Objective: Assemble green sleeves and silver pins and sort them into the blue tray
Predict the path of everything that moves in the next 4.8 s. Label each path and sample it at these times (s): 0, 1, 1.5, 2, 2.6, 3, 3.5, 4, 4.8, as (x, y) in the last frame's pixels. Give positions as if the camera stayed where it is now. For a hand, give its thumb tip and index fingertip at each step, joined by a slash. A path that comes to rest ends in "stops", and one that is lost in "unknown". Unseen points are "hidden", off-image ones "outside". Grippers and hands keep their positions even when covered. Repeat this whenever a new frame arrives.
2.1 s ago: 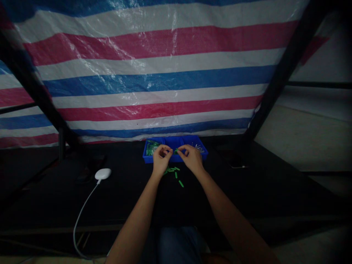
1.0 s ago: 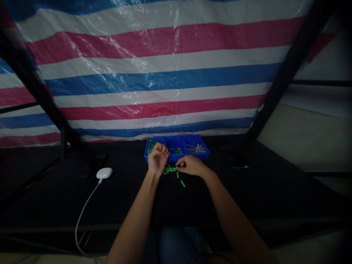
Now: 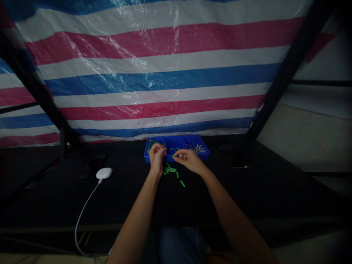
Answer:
green sleeve: (174, 157) (177, 150) (178, 151) (178, 151) (178, 151) (178, 151) (178, 151) (177, 152) (180, 153)
left hand: (166, 148)/(162, 150) (178, 154)/(179, 149) (178, 154)/(179, 150) (178, 155)/(180, 154) (177, 154)/(179, 151) (175, 154)/(179, 152) (173, 155)/(177, 154) (169, 155)/(176, 154) (172, 155)/(178, 154)
right hand: (174, 159)/(173, 158) (178, 152)/(176, 149) (178, 152)/(177, 149) (177, 153)/(176, 150) (177, 153)/(176, 150) (177, 153)/(177, 151) (177, 152)/(178, 151) (177, 154)/(178, 153) (176, 155)/(177, 154)

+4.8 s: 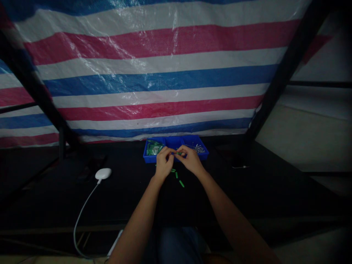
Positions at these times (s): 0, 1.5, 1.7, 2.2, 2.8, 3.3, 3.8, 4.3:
left hand: (171, 155)/(177, 154) (170, 156)/(176, 154) (170, 155)/(176, 153) (169, 155)/(175, 152) (170, 150)/(169, 148) (167, 149)/(167, 146) (161, 149)/(164, 146) (160, 151)/(164, 149)
right hand: (175, 155)/(177, 154) (176, 153)/(176, 151) (176, 154)/(176, 152) (176, 153)/(176, 151) (182, 149)/(182, 148) (183, 149)/(182, 147) (173, 175)/(173, 173) (181, 187)/(177, 179)

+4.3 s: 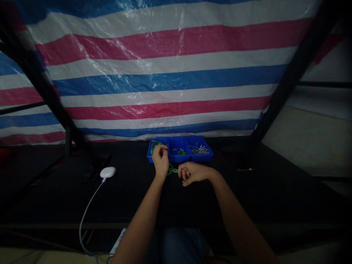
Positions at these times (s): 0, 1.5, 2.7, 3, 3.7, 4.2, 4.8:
left hand: (164, 151)/(168, 149) (168, 147)/(167, 147) (179, 153)/(178, 154) (180, 152)/(180, 152) stops
right hand: (185, 188)/(180, 180) (174, 172)/(170, 169) (184, 150)/(185, 144) (182, 150)/(183, 145) (180, 152)/(179, 148) stops

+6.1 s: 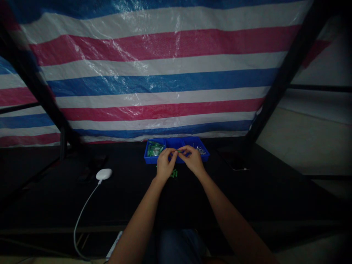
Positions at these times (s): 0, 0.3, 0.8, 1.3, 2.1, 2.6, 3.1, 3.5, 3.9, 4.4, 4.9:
pile of green sleeves: (174, 174) (174, 174) (174, 174) (174, 174) (174, 174) (174, 174) (167, 173) (164, 177) hidden hidden hidden
left hand: (177, 153)/(178, 153) (174, 151)/(176, 153) (174, 152)/(177, 152) (174, 153)/(176, 151) (168, 149)/(167, 147) (165, 148)/(163, 146) (156, 150)/(156, 148) (149, 150)/(149, 148) (149, 150)/(149, 150) (150, 151)/(150, 150) (158, 152)/(158, 151)
right hand: (179, 153)/(178, 151) (177, 153)/(176, 151) (176, 154)/(176, 152) (175, 154)/(175, 152) (183, 151)/(183, 152) (183, 151)/(182, 149) (163, 172)/(162, 168) (157, 180)/(156, 173) (162, 175)/(161, 175) (164, 173)/(161, 175) (167, 174)/(164, 174)

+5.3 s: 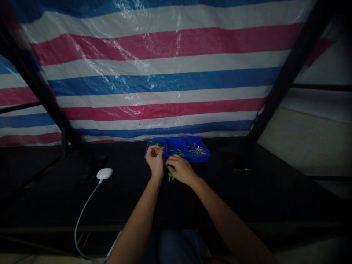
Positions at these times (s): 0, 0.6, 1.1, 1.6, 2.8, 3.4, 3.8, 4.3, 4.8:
left hand: (162, 150)/(160, 149) (167, 151)/(165, 150) (168, 154)/(166, 151) (170, 155)/(168, 153) (178, 152)/(175, 150) (177, 151)/(173, 148) (177, 152)/(173, 147) (176, 153)/(172, 147) (174, 154)/(172, 147)
right hand: (169, 167)/(164, 168) (178, 151)/(179, 145) (177, 152)/(178, 145) (177, 151)/(177, 144) (180, 151)/(180, 145) (178, 150)/(176, 148) (178, 150)/(177, 148) (175, 152)/(174, 150) (175, 153)/(173, 150)

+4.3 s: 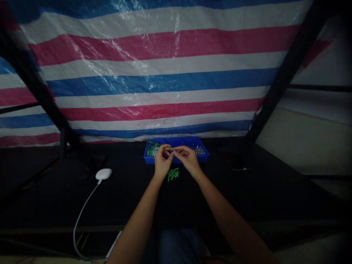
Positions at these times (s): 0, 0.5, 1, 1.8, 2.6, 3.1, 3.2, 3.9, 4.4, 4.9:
green sleeve: hidden hidden hidden hidden hidden hidden hidden (171, 167) (176, 151) (177, 151)
left hand: (175, 153)/(171, 147) (173, 154)/(171, 147) (173, 151)/(171, 148) (173, 151)/(171, 153) (174, 155)/(174, 156) (171, 149)/(168, 150) (170, 149)/(167, 150) (170, 150)/(166, 148) (174, 151)/(171, 150) (175, 152)/(173, 151)
right hand: (174, 152)/(173, 150) (174, 153)/(172, 150) (180, 149)/(180, 149) (182, 151)/(181, 150) (177, 155)/(176, 158) (177, 161)/(175, 163) (179, 167)/(174, 166) (174, 167)/(172, 168) (178, 152)/(176, 151) (175, 153)/(174, 152)

